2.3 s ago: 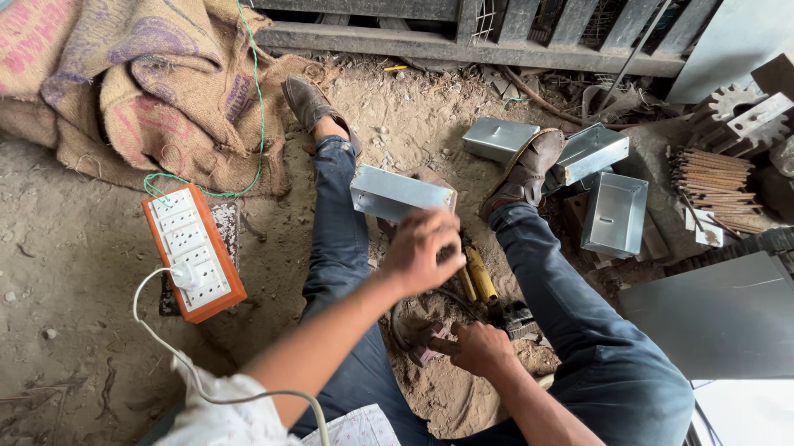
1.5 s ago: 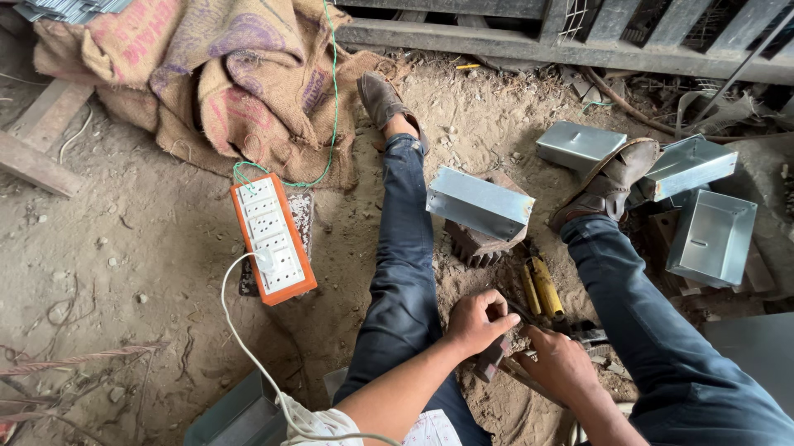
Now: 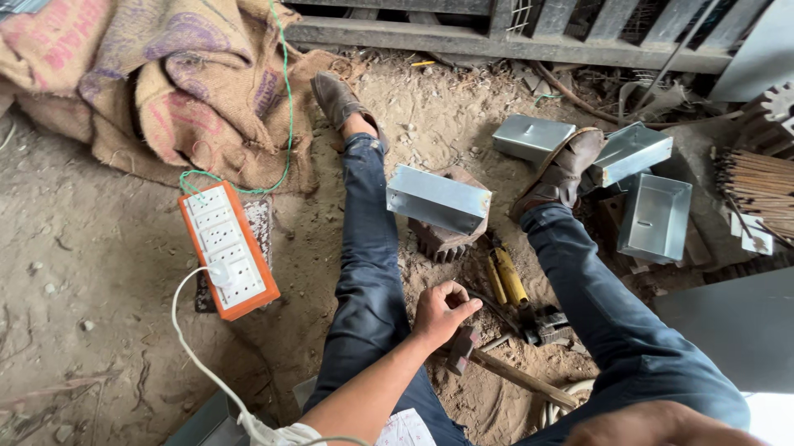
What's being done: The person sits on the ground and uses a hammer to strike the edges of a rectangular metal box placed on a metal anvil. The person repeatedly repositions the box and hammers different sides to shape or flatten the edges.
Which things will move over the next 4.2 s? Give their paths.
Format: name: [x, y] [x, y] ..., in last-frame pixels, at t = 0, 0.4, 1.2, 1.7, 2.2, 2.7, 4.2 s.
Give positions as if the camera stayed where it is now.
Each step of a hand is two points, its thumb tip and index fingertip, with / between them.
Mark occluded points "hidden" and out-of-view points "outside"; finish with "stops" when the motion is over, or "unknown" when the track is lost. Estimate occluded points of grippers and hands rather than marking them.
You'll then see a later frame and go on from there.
right hand: [602, 427]/[581, 337] [583, 405]/[557, 339] [500, 329]/[497, 299] [499, 331]/[495, 302] [499, 332]/[497, 304] [500, 334]/[496, 306] [552, 297]/[512, 279]

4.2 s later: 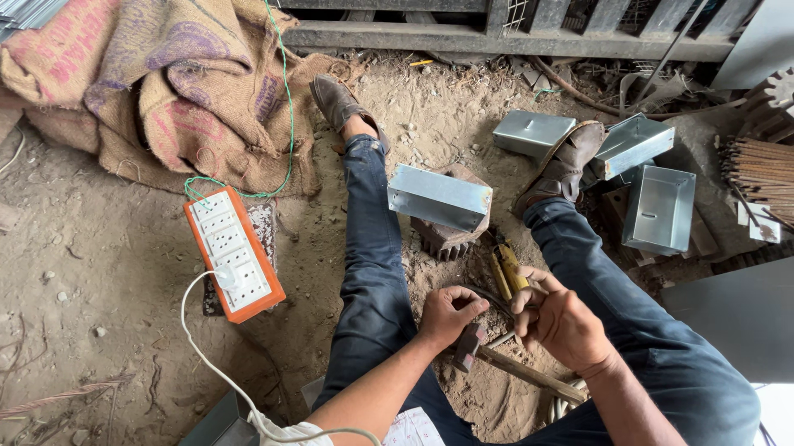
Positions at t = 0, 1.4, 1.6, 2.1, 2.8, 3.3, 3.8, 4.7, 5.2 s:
open rectangular sheet-metal box: [439, 198] [444, 200] [443, 204] [448, 203] [444, 216] stops
left hand: [486, 302]/[480, 306] [433, 189]/[438, 187] [435, 171]/[443, 175] [446, 174]/[454, 176] [474, 317]/[477, 299] [443, 331]/[448, 314] [400, 325]/[406, 309] [333, 267]/[365, 273] [349, 249]/[377, 265]
right hand: [558, 296]/[518, 278] [501, 334]/[498, 307] [499, 333]/[498, 306] [499, 332]/[497, 305] [494, 351]/[491, 318] [500, 346]/[501, 319] [506, 322]/[500, 292] [535, 307]/[539, 293] [520, 330]/[521, 315]

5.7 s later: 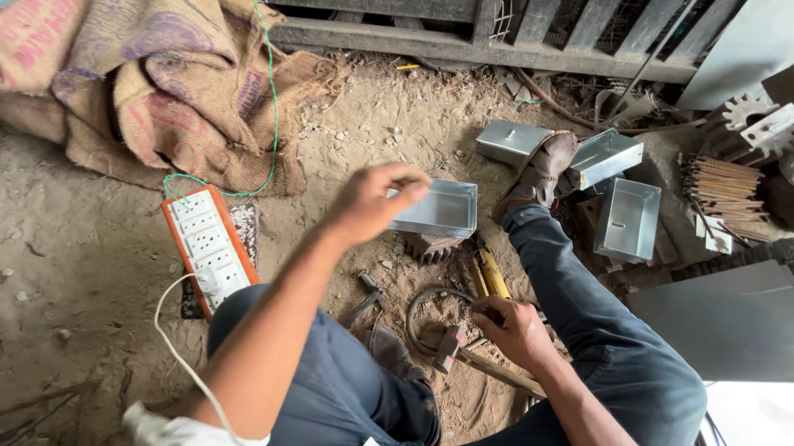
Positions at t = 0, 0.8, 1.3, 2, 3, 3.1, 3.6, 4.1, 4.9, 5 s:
left hand: [421, 196]/[424, 193] [443, 230]/[445, 220] [443, 236]/[443, 224] [442, 238]/[442, 229] [437, 238]/[439, 219] [436, 238]/[438, 222] [434, 240]/[436, 227] stops
right hand: [474, 319]/[476, 307] [473, 327]/[472, 313] [469, 333]/[467, 317] [466, 332]/[466, 318] [478, 314]/[477, 298] [483, 301]/[482, 286] [449, 333]/[448, 315] stops

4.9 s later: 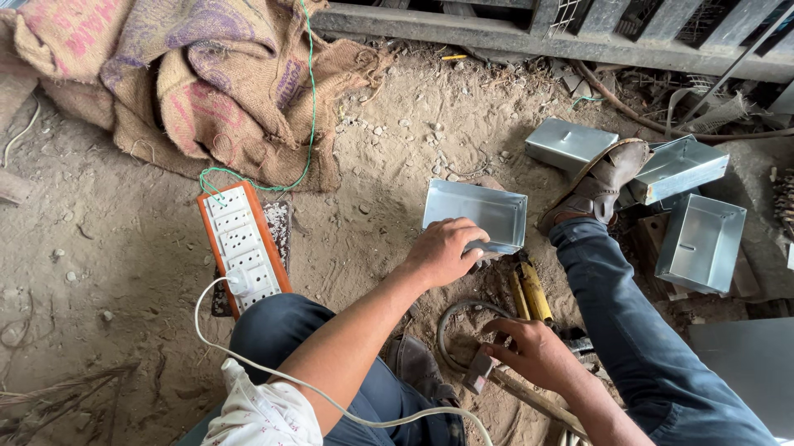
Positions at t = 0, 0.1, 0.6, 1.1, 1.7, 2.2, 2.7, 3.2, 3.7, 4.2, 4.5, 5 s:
right hand: [485, 351]/[483, 330] [484, 351]/[482, 329] [483, 361]/[499, 291] [512, 341]/[492, 290] [485, 371]/[476, 338] [485, 373]/[475, 344] [483, 372]/[476, 339] [483, 372]/[475, 341] [484, 374]/[476, 348] [483, 376]/[476, 345] [472, 374]/[468, 315] [481, 371]/[469, 337]

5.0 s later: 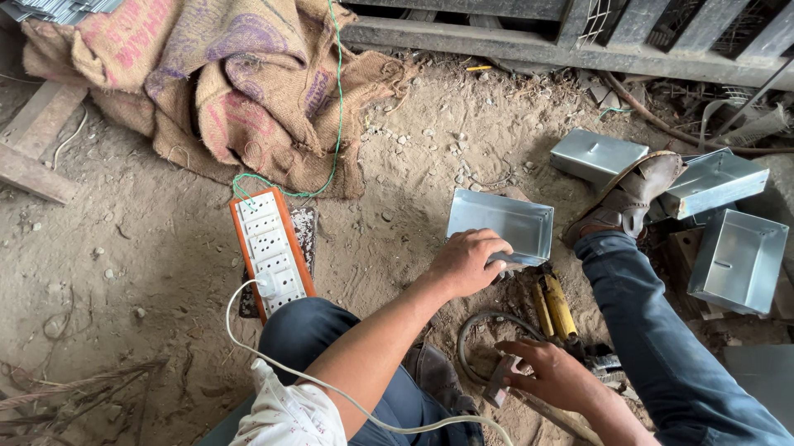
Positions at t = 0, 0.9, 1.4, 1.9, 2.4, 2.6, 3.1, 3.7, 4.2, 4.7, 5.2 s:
open rectangular sheet-metal box: [500, 227] [501, 227] [501, 227] [501, 225] [501, 225] [500, 225] [500, 232] [487, 239] [490, 241] stops
wooden-handled hammer: [528, 399] [528, 399] [528, 399] [528, 399] [528, 399] [528, 399] [534, 396] [530, 384] [588, 302] [577, 278] [569, 278]
left hand: [501, 264]/[506, 254] [504, 265]/[507, 254] [504, 265]/[507, 254] [503, 265]/[506, 254] [504, 262]/[511, 244] [498, 265]/[510, 233] [480, 253]/[491, 257] [499, 250]/[466, 223] [497, 266]/[481, 220] stops
right hand: [502, 380]/[491, 344] [504, 380]/[493, 344] [503, 380]/[493, 345] [505, 373]/[499, 341] [504, 373]/[497, 341] [504, 374]/[496, 341] [517, 392]/[521, 373] [517, 381]/[533, 400] [584, 302]/[570, 318] [575, 271]/[557, 293] [560, 273]/[551, 294]

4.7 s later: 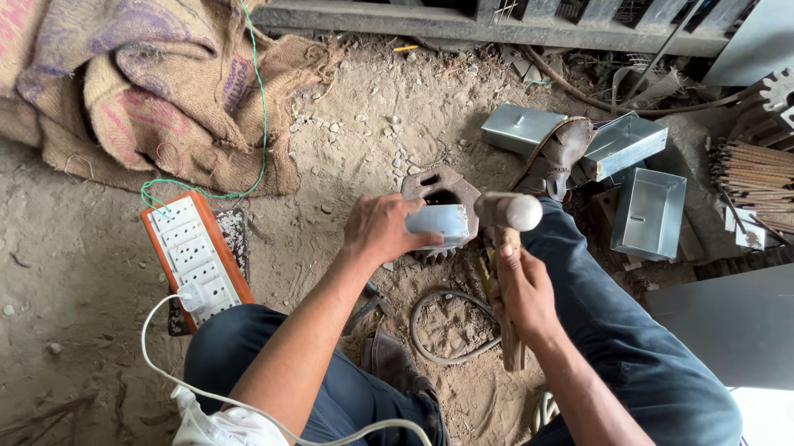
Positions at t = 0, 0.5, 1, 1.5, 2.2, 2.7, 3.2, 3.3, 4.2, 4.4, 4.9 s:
open rectangular sheet-metal box: [429, 225] [430, 230] [432, 229] [427, 229] [410, 182] [407, 183] [418, 184] [420, 187] [423, 192] stops
wooden-handled hammer: [509, 253] [502, 254] [488, 239] [501, 295] [465, 333] stops
left hand: [438, 250]/[419, 208] [439, 251]/[419, 209] [440, 253]/[419, 212] [426, 255]/[413, 215] [409, 207]/[380, 188] [404, 208]/[382, 188] [420, 221]/[387, 195] [421, 223]/[389, 196] [423, 227]/[392, 194] stops
right hand: [507, 247]/[494, 270] [494, 251]/[488, 272] [482, 232]/[478, 256] [485, 291]/[486, 309] [459, 354]/[472, 329] [464, 375]/[459, 318] [470, 371]/[467, 319] [471, 371]/[467, 319] [470, 365]/[466, 316] stops

